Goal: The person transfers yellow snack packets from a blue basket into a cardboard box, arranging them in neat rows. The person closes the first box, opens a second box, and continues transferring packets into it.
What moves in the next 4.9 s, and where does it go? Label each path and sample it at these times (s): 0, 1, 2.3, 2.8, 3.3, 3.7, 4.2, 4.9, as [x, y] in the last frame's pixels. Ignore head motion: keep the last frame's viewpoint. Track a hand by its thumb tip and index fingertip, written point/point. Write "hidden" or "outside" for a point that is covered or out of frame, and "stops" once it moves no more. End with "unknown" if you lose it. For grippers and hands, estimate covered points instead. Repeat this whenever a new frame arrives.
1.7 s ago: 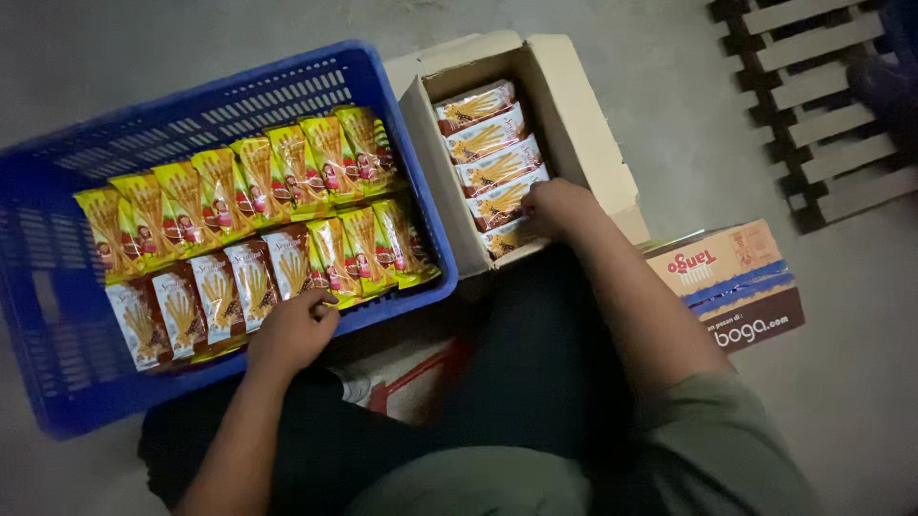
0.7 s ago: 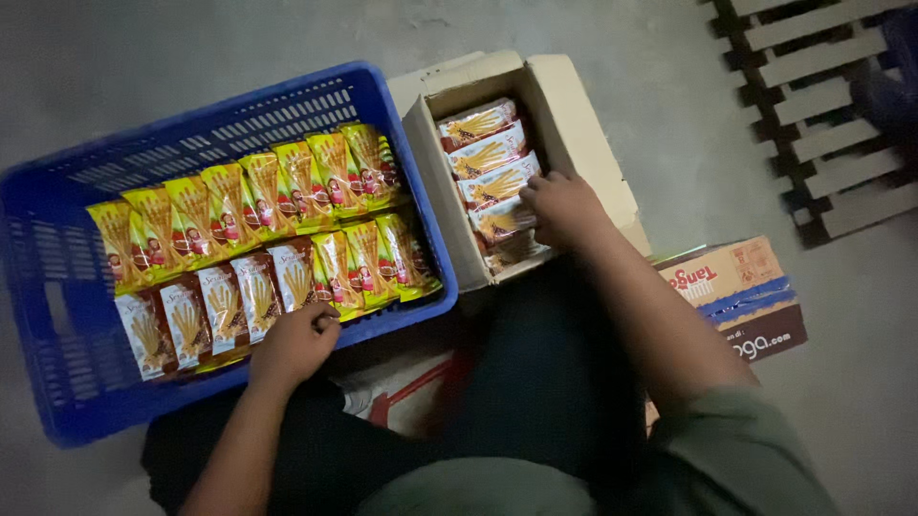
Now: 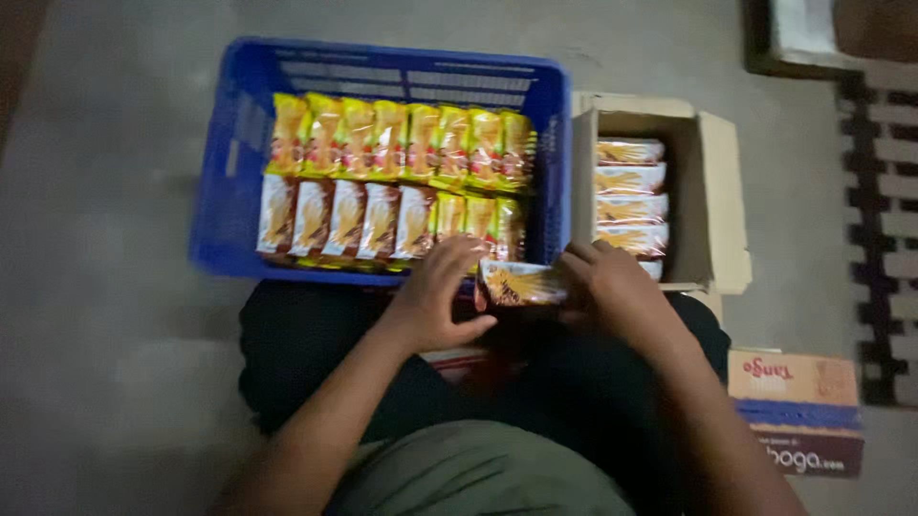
white and brown snack packet: [522, 285] [446, 216] [449, 235] [445, 230] stops
left hand: [490, 319]/[485, 255] [451, 240]/[422, 227] [441, 261]/[447, 204] [453, 251]/[447, 212] [465, 263]/[464, 259] [474, 264]/[475, 265] stops
right hand: [566, 320]/[559, 266] [551, 275]/[567, 238] [549, 273]/[567, 237] [550, 276]/[565, 238] [552, 273]/[566, 235] [605, 247]/[618, 218] [658, 256]/[652, 231] [663, 265]/[668, 236]

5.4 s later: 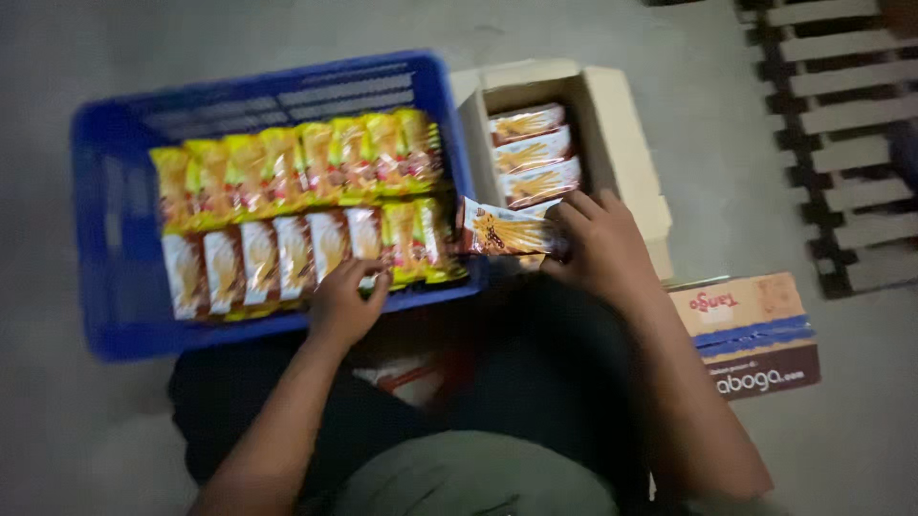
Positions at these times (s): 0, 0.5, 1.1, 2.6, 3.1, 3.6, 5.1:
white and brown snack packet: [509, 231] [415, 315] [362, 244] [395, 242] [389, 227] stops
left hand: [385, 281]/[385, 267] [404, 353]/[398, 303] [368, 276]/[344, 260] [405, 273]/[393, 213] [395, 281]/[386, 273] [398, 295]/[388, 294] [401, 285]/[397, 294]
right hand: [544, 263]/[551, 223] [460, 327]/[442, 283] [468, 259]/[473, 220] [473, 259]/[481, 221] [472, 258]/[478, 219] [473, 253]/[476, 223] [574, 201]/[563, 177]

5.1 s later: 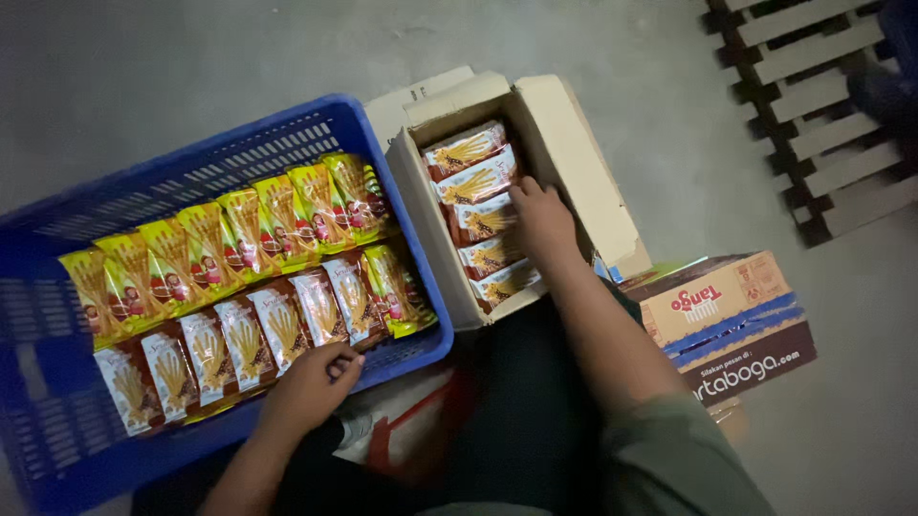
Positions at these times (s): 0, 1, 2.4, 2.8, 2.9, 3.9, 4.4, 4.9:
white and brown snack packet: [478, 179] [379, 381] [376, 288] [386, 294] [384, 290] [385, 285] stops
left hand: [361, 362]/[359, 371] [350, 431]/[336, 377] [391, 311]/[363, 310] [394, 298]/[373, 267] [401, 314]/[374, 265] [381, 293]/[358, 258] [366, 341]/[361, 322] [367, 352]/[365, 353]
right hand: [532, 224]/[516, 201] [426, 396]/[408, 357] [428, 319]/[430, 283] [428, 318]/[432, 284] [428, 317]/[432, 282] [425, 317]/[430, 281] [427, 315]/[431, 280] [474, 261]/[472, 244]

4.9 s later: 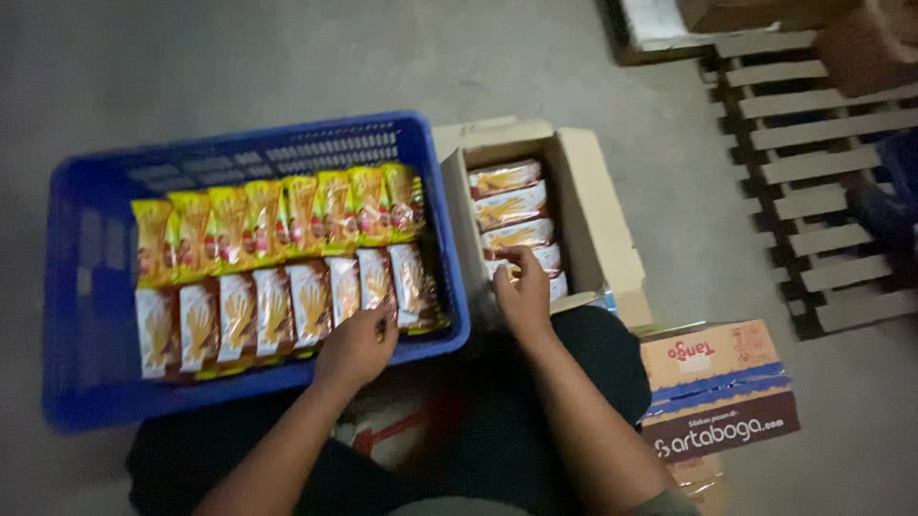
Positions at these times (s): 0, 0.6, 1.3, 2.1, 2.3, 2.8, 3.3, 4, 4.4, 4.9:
white and brown snack packet: [503, 179] [500, 176] [502, 171] [389, 346] [350, 371] [219, 328] [121, 235] [129, 239] [130, 230] [141, 242]
left hand: [394, 323]/[389, 328] [388, 319]/[384, 329] [387, 317]/[381, 328] [382, 374]/[363, 328] [339, 400]/[329, 360] [225, 364]/[206, 346] [156, 262]/[124, 260] [209, 250]/[157, 235] [199, 253]/[153, 231] [295, 321]/[302, 310]
right hand: [500, 266]/[501, 252] [520, 228]/[515, 190] [539, 217]/[530, 191] [444, 362]/[429, 320] [414, 382]/[382, 342] [396, 296]/[388, 257] [448, 288]/[450, 255] [453, 286]/[449, 266] [442, 287]/[443, 266] [439, 286]/[440, 266]

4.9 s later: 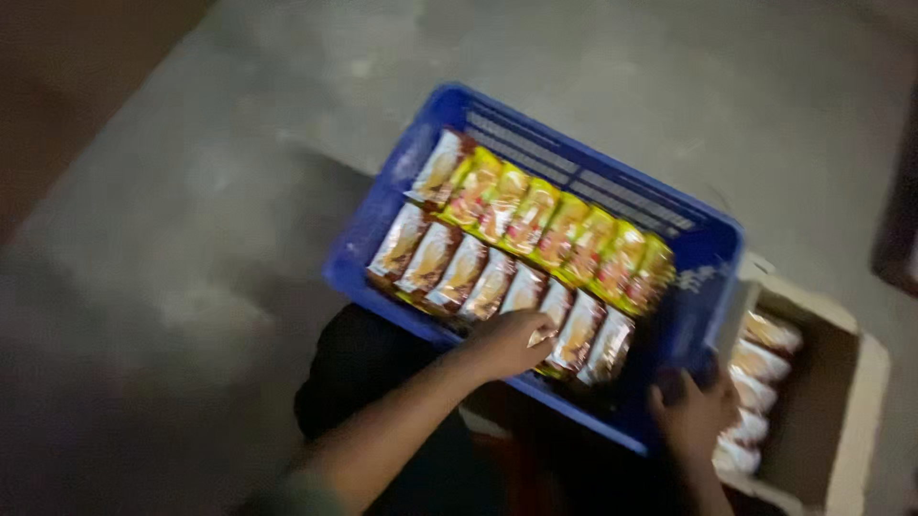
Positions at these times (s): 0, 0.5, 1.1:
left hand: [548, 339]/[550, 330] [569, 384]/[558, 373] [561, 369]/[546, 378]
right hand: [656, 389]/[669, 372] [671, 401]/[686, 385] [796, 381]/[801, 367]

